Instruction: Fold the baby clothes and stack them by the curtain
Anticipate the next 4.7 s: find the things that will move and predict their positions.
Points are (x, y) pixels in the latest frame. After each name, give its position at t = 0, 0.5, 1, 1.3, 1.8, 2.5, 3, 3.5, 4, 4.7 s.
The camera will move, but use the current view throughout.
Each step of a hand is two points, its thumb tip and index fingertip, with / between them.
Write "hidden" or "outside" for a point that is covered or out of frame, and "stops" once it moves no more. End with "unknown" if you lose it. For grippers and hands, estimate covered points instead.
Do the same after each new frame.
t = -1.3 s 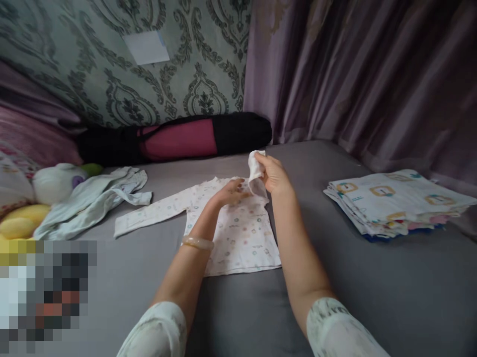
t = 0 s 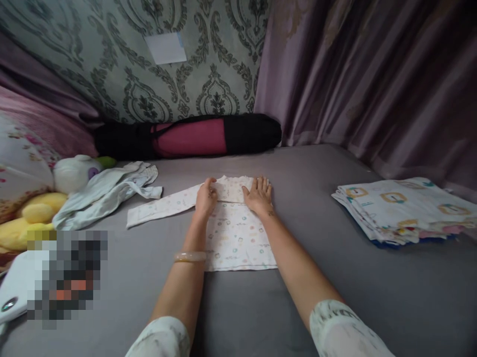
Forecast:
left hand: (212, 192)/(216, 181) (212, 190)/(210, 183) (213, 189)/(213, 182) (228, 193)/(229, 183) (231, 193)/(223, 184) (212, 194)/(205, 189) (183, 197)/(176, 192) (152, 207)/(142, 208) (142, 214)/(126, 219) (138, 199)/(136, 201)
right hand: (244, 186)/(256, 179) (249, 185)/(262, 178) (249, 185)/(261, 177) (232, 194)/(231, 183) (240, 193)/(244, 182) (239, 188)/(244, 179) (232, 186)/(240, 175) (225, 186)/(233, 175) (215, 188)/(221, 177) (204, 194)/(203, 192)

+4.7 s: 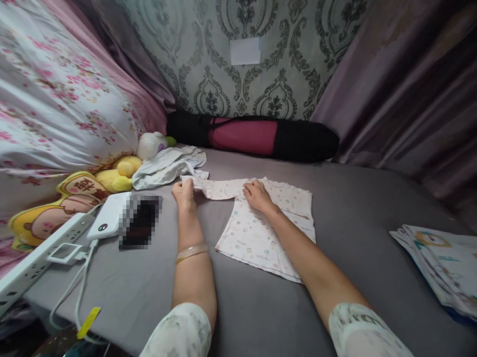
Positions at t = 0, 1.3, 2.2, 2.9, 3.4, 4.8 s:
left hand: (192, 179)/(191, 179) (273, 177)/(276, 181) (252, 192)/(252, 184) (266, 194)/(266, 185) (267, 197)/(259, 185) (157, 235)/(140, 229)
right hand: (245, 190)/(243, 187) (300, 185)/(280, 187) (295, 196)/(294, 195) (270, 201)/(268, 189) (274, 201)/(276, 191) (309, 255)/(316, 235)

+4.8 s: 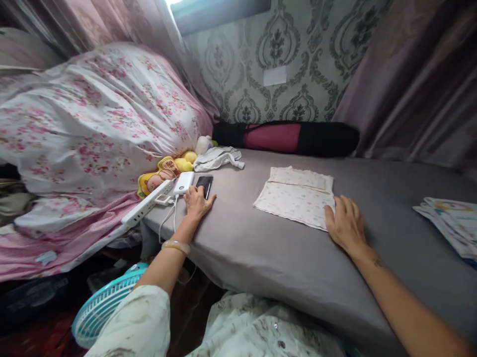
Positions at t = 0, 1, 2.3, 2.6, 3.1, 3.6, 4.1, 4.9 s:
left hand: (213, 195)/(203, 191) (208, 190)/(201, 189) (207, 191)/(201, 189) (207, 192)/(201, 189) (209, 192)/(204, 190) (274, 178)/(276, 173) (292, 178)/(288, 172) (296, 176)/(291, 170)
right hand: (327, 208)/(334, 198) (330, 208)/(338, 195) (334, 206)/(330, 201) (334, 206)/(329, 202) (334, 209)/(330, 205) (312, 182)/(312, 176) (294, 179)/(293, 173) (303, 177)/(307, 172)

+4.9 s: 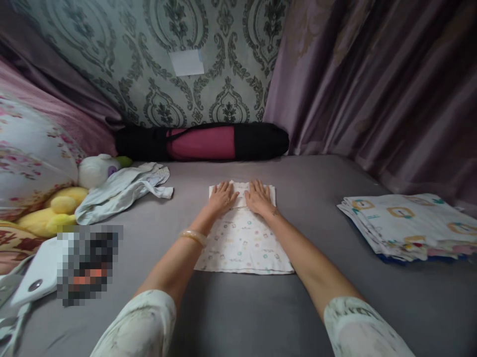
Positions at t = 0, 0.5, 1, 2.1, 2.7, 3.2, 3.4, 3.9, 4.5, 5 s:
white patterned long-sleeve baby shirt: (243, 226) (243, 226) (243, 226) (242, 219) (243, 203) stops
left hand: (238, 194)/(233, 184) (232, 194)/(227, 185) (203, 224)/(197, 212) (198, 238)/(204, 226) (210, 194)/(212, 199) (211, 187)/(213, 191) (212, 188)/(211, 195) (211, 185)/(211, 190) (213, 188)/(208, 189) (239, 200)/(235, 190)
right hand: (246, 193)/(250, 183) (254, 194)/(258, 184) (284, 222)/(281, 210) (285, 231)/(281, 231) (274, 194)/(271, 196) (274, 189)/(273, 191) (274, 191)/(272, 196) (276, 188)/(277, 191) (274, 188)/(276, 189) (241, 202)/(238, 191)

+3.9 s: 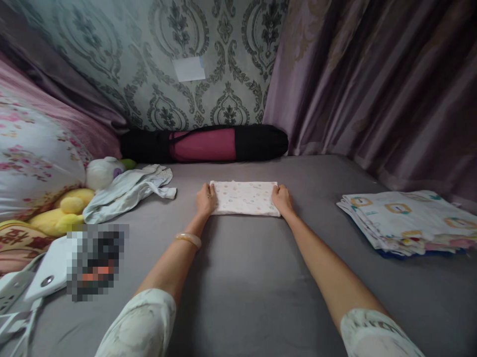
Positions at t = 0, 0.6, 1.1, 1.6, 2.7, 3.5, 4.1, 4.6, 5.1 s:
left hand: (212, 185)/(212, 190) (215, 187)/(210, 189) (240, 199)/(236, 190) (239, 196)/(237, 188) (241, 196)/(236, 187) (235, 194)/(227, 186) (224, 191)/(217, 185) (220, 189)/(215, 183) (206, 190)/(205, 184)
right hand: (276, 187)/(277, 190) (274, 187)/(276, 188) (242, 200)/(239, 190) (242, 200)/(239, 190) (247, 196)/(247, 186) (250, 195)/(252, 186) (261, 191)/(268, 185) (261, 190)/(269, 182) (251, 193)/(257, 184)

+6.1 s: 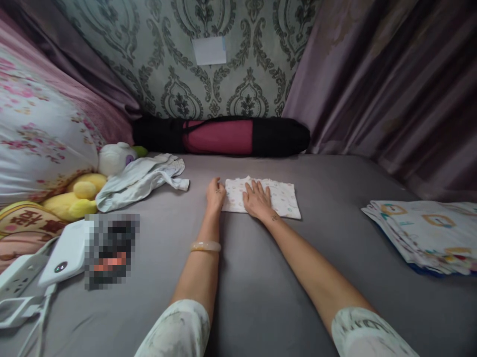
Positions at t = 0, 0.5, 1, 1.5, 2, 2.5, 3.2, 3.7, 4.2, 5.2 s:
white patterned long-sleeve baby shirt: (259, 197) (259, 197) (259, 197) (259, 197) (259, 197) (259, 197) (259, 197) (259, 197) (260, 199) (273, 225)
left hand: (220, 184)/(220, 178) (219, 183)/(220, 178) (218, 183)/(219, 178) (218, 181)/(220, 175) (234, 184)/(237, 178) (246, 189)/(248, 185) (254, 191)/(252, 185) (239, 184)/(238, 182) (239, 186)/(238, 183) (226, 218)/(237, 215)
right hand: (244, 193)/(247, 184) (235, 192)/(237, 183) (226, 192)/(229, 182) (226, 191)/(227, 180) (245, 185)/(249, 177) (262, 186)/(267, 178) (275, 189)/(274, 183) (282, 187)/(278, 186) (282, 188)/(278, 182) (320, 233)/(303, 231)

